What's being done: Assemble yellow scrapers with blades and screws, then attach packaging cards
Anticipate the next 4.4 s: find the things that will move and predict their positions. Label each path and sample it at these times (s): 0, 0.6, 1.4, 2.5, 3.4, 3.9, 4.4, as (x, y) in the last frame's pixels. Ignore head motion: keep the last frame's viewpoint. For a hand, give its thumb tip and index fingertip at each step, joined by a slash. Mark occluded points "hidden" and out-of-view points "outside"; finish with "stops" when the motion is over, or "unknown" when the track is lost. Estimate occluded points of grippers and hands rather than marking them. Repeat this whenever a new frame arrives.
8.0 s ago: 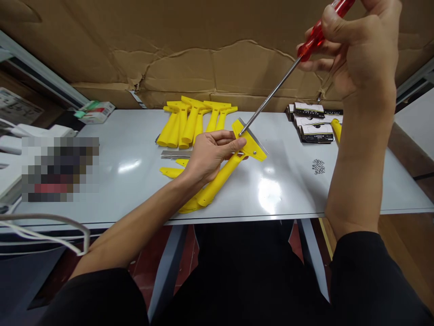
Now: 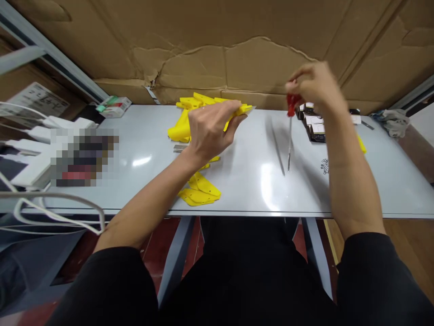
red-handled screwdriver: (290, 122) (276, 147) stops
yellow scraper with blade: (220, 111) (220, 105) (225, 87) (228, 65) (231, 70) (243, 86) (263, 93)
black and white packaging card: (305, 108) (306, 111) (331, 65) (290, 33) (268, 33) (271, 71) (243, 77)
left hand: (240, 118)/(241, 108) (233, 113)/(229, 97) (198, 76)/(191, 89) (199, 82)/(198, 81) (206, 83)/(199, 91) (222, 87)/(209, 101) (220, 79)/(215, 72)
right hand: (277, 94)/(285, 92) (292, 105)/(307, 104) (343, 35)/(317, 47) (302, 31)/(285, 25) (289, 34)/(286, 14) (264, 101)/(276, 90) (236, 102)/(257, 106)

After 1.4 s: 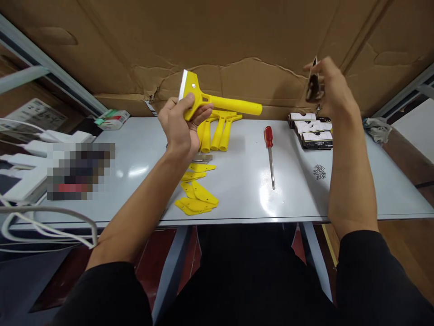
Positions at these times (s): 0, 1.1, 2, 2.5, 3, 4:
yellow scraper with blade: (220, 102) (222, 83) (224, 87) (236, 101) (252, 107) (252, 110)
black and white packaging card: (313, 83) (275, 59) (255, 62) (260, 92) (235, 99) (230, 97)
left hand: (195, 94)/(189, 105) (196, 98)/(196, 98) (203, 100)/(196, 107) (217, 103)/(206, 116) (216, 97)/(211, 92) (234, 127)/(245, 119)
right hand: (321, 59)/(301, 67) (285, 57)/(272, 50) (274, 61)/(271, 44) (256, 114)/(267, 105) (230, 117)/(250, 119) (235, 119)/(263, 129)

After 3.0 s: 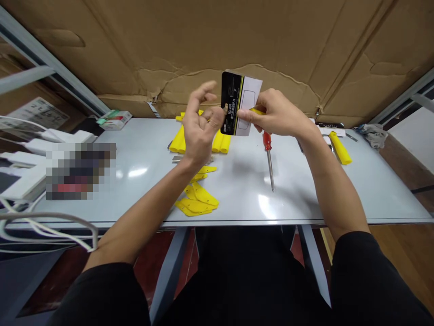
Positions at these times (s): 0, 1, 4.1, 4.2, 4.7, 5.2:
yellow scraper with blade: (256, 112) (257, 116) hidden (352, 146) stops
black and white packaging card: (240, 104) (237, 103) hidden hidden (343, 129) (343, 129)
pile of yellow clamp plates: (197, 196) (197, 196) (199, 193) (201, 189) (200, 184) (198, 187)
left hand: (220, 101)/(216, 96) (237, 130)/(249, 123) (198, 216)/(208, 178) (202, 211)/(210, 176) (183, 183)/(193, 173) (179, 182)/(188, 178)
right hand: (233, 120)/(252, 123) (239, 123)/(265, 133) unknown

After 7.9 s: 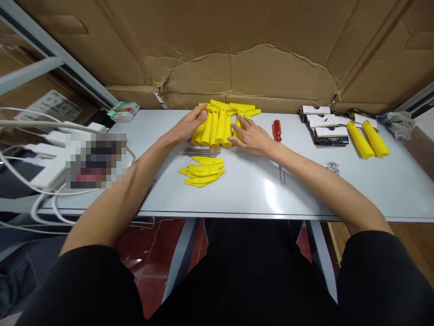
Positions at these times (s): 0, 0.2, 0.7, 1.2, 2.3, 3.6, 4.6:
yellow scraper handle: (240, 124) (238, 126) (247, 128) (247, 128) (247, 128) (247, 128) (265, 135)
left hand: (207, 113)/(207, 105) (198, 120)/(195, 115) unknown
right hand: (228, 139)/(231, 126) (232, 138)/(232, 124) (292, 124)/(289, 128) (292, 131)/(291, 128) (278, 139)/(276, 140) (277, 137)/(275, 139) (291, 128)/(288, 133)

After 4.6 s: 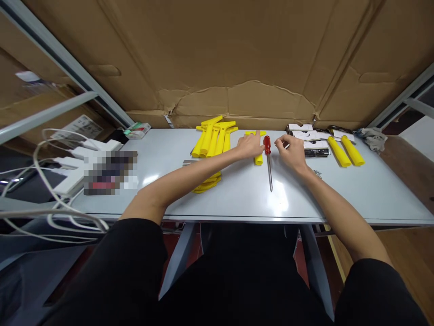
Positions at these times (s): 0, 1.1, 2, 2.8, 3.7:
yellow scraper handle: (258, 149) (253, 158) (254, 182) stops
steel scraper blade: hidden hidden hidden (202, 163) (243, 162)
left hand: (263, 145)/(260, 137) (236, 168)/(250, 151) (227, 162)/(232, 161) (198, 170)/(193, 160) (241, 167)/(241, 159)
right hand: (278, 142)/(276, 146) (269, 158)/(268, 150) (286, 150)/(285, 149) (283, 141)/(282, 143) (254, 162)/(257, 156)

